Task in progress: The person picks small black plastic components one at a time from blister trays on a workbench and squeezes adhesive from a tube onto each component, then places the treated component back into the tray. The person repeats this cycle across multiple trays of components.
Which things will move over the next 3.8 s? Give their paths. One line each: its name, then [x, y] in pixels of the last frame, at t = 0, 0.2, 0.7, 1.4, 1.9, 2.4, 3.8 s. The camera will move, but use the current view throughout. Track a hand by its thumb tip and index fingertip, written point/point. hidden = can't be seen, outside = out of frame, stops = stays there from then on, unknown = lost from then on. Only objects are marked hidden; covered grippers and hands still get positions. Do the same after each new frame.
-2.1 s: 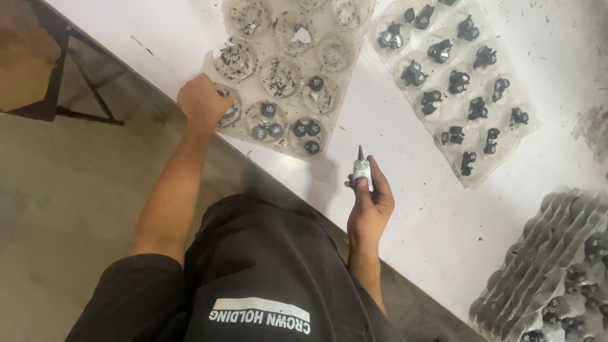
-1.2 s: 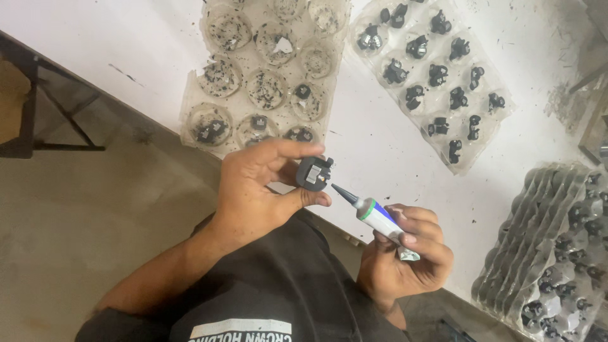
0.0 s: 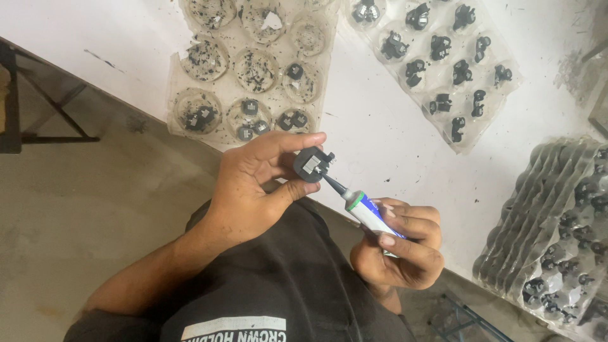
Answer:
adhesive tube: [366, 211] [363, 212] [353, 207] [372, 202] [367, 200] [359, 199] [355, 177]
black plastic component: [311, 164] [309, 165] [313, 169] [322, 179] [321, 175] [306, 167] [185, 97]
left hand: [314, 184]/[321, 138] [315, 185]/[319, 141] [315, 186]/[318, 148] [318, 195]/[329, 158] [314, 189]/[329, 157] [285, 175]/[321, 156] [207, 130]/[189, 120]
right hand: [374, 216]/[391, 233] [372, 218]/[389, 234] [364, 212]/[375, 226] [376, 208]/[400, 223] [371, 205]/[391, 222] [368, 203]/[382, 216] [358, 185]/[381, 190]

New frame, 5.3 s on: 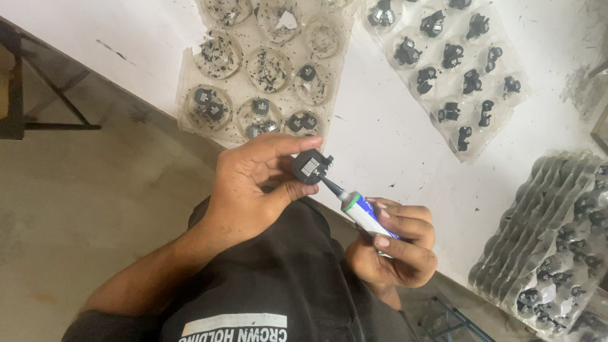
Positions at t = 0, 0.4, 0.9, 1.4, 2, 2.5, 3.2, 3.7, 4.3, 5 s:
adhesive tube: [362, 213] [360, 214] [378, 215] [366, 217] [390, 211] [376, 199] [376, 207] [375, 205] [365, 181] [361, 214]
black plastic component: [310, 166] [306, 165] [320, 183] [318, 187] [249, 128] [197, 117] hidden hidden hidden [201, 118]
black plastic component: [215, 110] [215, 110] [215, 110] [215, 110] [215, 110] [215, 110] [221, 111] [225, 112] [244, 119] [303, 170]
left hand: [310, 185]/[317, 139] [310, 185]/[312, 137] [317, 198]/[330, 164] [309, 199]/[326, 168] [257, 142]/[245, 116] [204, 125]/[187, 114] [217, 114]/[219, 106] [221, 110]/[220, 104] [257, 126]/[253, 101] [312, 179]/[310, 143]
right hand: [362, 219]/[386, 235] [362, 221]/[380, 237] [373, 220]/[402, 241] [365, 218]/[387, 240] [386, 217]/[415, 233] [377, 207]/[404, 217] [379, 215]/[403, 224] [378, 215]/[402, 221] [369, 192]/[390, 187] [363, 215]/[389, 232]

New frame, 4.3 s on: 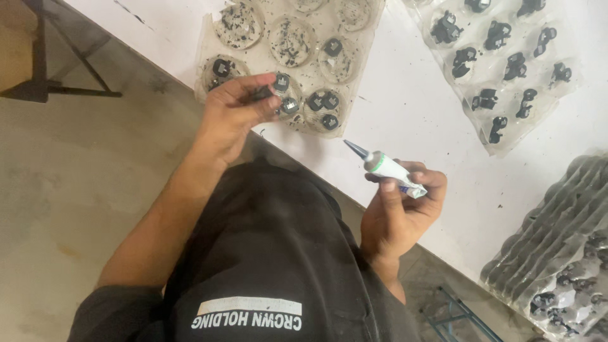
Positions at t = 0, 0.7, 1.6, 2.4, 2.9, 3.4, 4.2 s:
adhesive tube: [388, 170] [380, 205] [376, 206] [385, 204] [387, 202] [384, 200] [400, 143]
black plastic component: [263, 95] [326, 156] [324, 151] [338, 172] [338, 167] [329, 164] [235, 91]
left hand: [276, 103]/[274, 75] [332, 165]/[333, 126] [326, 169]/[330, 125] [333, 188]/[347, 153] [332, 178]/[349, 150] [317, 163]/[345, 152] [238, 94]/[239, 76]
right hand: [390, 183]/[414, 178] [382, 206]/[409, 227] [380, 203]/[400, 228] [381, 212]/[408, 230] [386, 204]/[410, 227] [388, 203]/[406, 224] [399, 153]/[420, 157]

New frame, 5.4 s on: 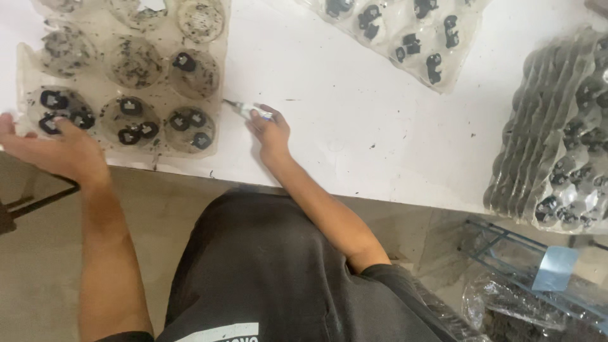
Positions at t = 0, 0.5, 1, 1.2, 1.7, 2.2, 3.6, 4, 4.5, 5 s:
adhesive tube: [251, 111] [365, 159] [407, 158] [418, 138] [404, 127] [396, 74] [392, 223] [371, 233] [366, 231] [364, 230]
clear blister tray full of components: [404, 19] [404, 19] [400, 32] [399, 36] [375, 98] [347, 84] [320, 78] stops
black plastic component: hidden hidden hidden hidden hidden hidden [322, 195] [307, 203] [297, 202] [288, 200]
right hand: [251, 106]/[259, 101] [375, 163]/[374, 159] [415, 160]/[414, 156] [425, 140]/[422, 132] [408, 122]/[393, 103] [392, 61]/[379, 58] [387, 223]/[414, 231] [369, 227]/[394, 247] [370, 232]/[386, 250] [370, 230]/[383, 248]

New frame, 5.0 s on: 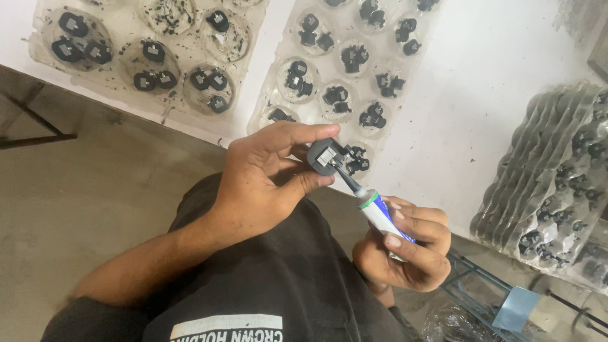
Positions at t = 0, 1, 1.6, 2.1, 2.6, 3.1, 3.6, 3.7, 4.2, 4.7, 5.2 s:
adhesive tube: [379, 215] [387, 204] [409, 190] [406, 196] [414, 197] [414, 190] [399, 186] [392, 192] [390, 197] [387, 198] [388, 201]
black plastic component: [326, 157] [332, 160] [301, 120] [275, 139] stops
black plastic component: hidden [278, 116] [278, 116] [278, 116] [279, 119] [284, 106] [339, 137] stops
left hand: [327, 176]/[335, 130] [326, 179]/[341, 145] [297, 141]/[300, 116] [259, 136]/[276, 133] [265, 124]/[280, 120] [280, 105]/[285, 95] [343, 157]/[342, 113] [345, 162]/[350, 116] [332, 157]/[340, 118] [332, 163]/[341, 120] [334, 162]/[341, 120]
right hand: [383, 216]/[397, 234] [382, 196]/[408, 220] [401, 188]/[431, 209] [405, 199]/[432, 216] [411, 201]/[436, 215] [419, 197]/[433, 197] [392, 193]/[419, 203] [390, 194]/[417, 210] [386, 193]/[413, 214] [388, 194]/[406, 216] [388, 196]/[406, 219]

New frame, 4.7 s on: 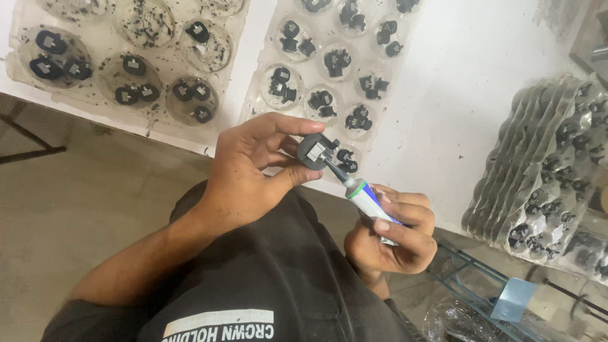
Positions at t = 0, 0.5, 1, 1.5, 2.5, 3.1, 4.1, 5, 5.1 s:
adhesive tube: [369, 203] [369, 206] [382, 209] [373, 205] [380, 197] [383, 202] [368, 209] [358, 208] [359, 209]
black plastic component: [315, 151] [315, 150] [330, 173] [323, 172] [253, 125] hidden [258, 125] stops
black plastic component: [275, 129] [275, 129] [275, 129] [275, 129] [275, 129] hidden [306, 164] [307, 160] [307, 159]
left hand: [313, 171]/[318, 129] [314, 170]/[318, 129] [322, 188]/[333, 154] [316, 185]/[330, 157] [248, 132]/[252, 121] [279, 133]/[271, 131] [315, 178]/[316, 142] [311, 177]/[315, 139] [310, 176]/[314, 138]
right hand: [370, 199]/[387, 220] [370, 201]/[387, 223] [379, 202]/[403, 226] [371, 199]/[391, 222] [377, 199]/[399, 213] [380, 204]/[401, 217] [365, 209]/[387, 223] [360, 202]/[373, 222] [360, 202]/[373, 222]

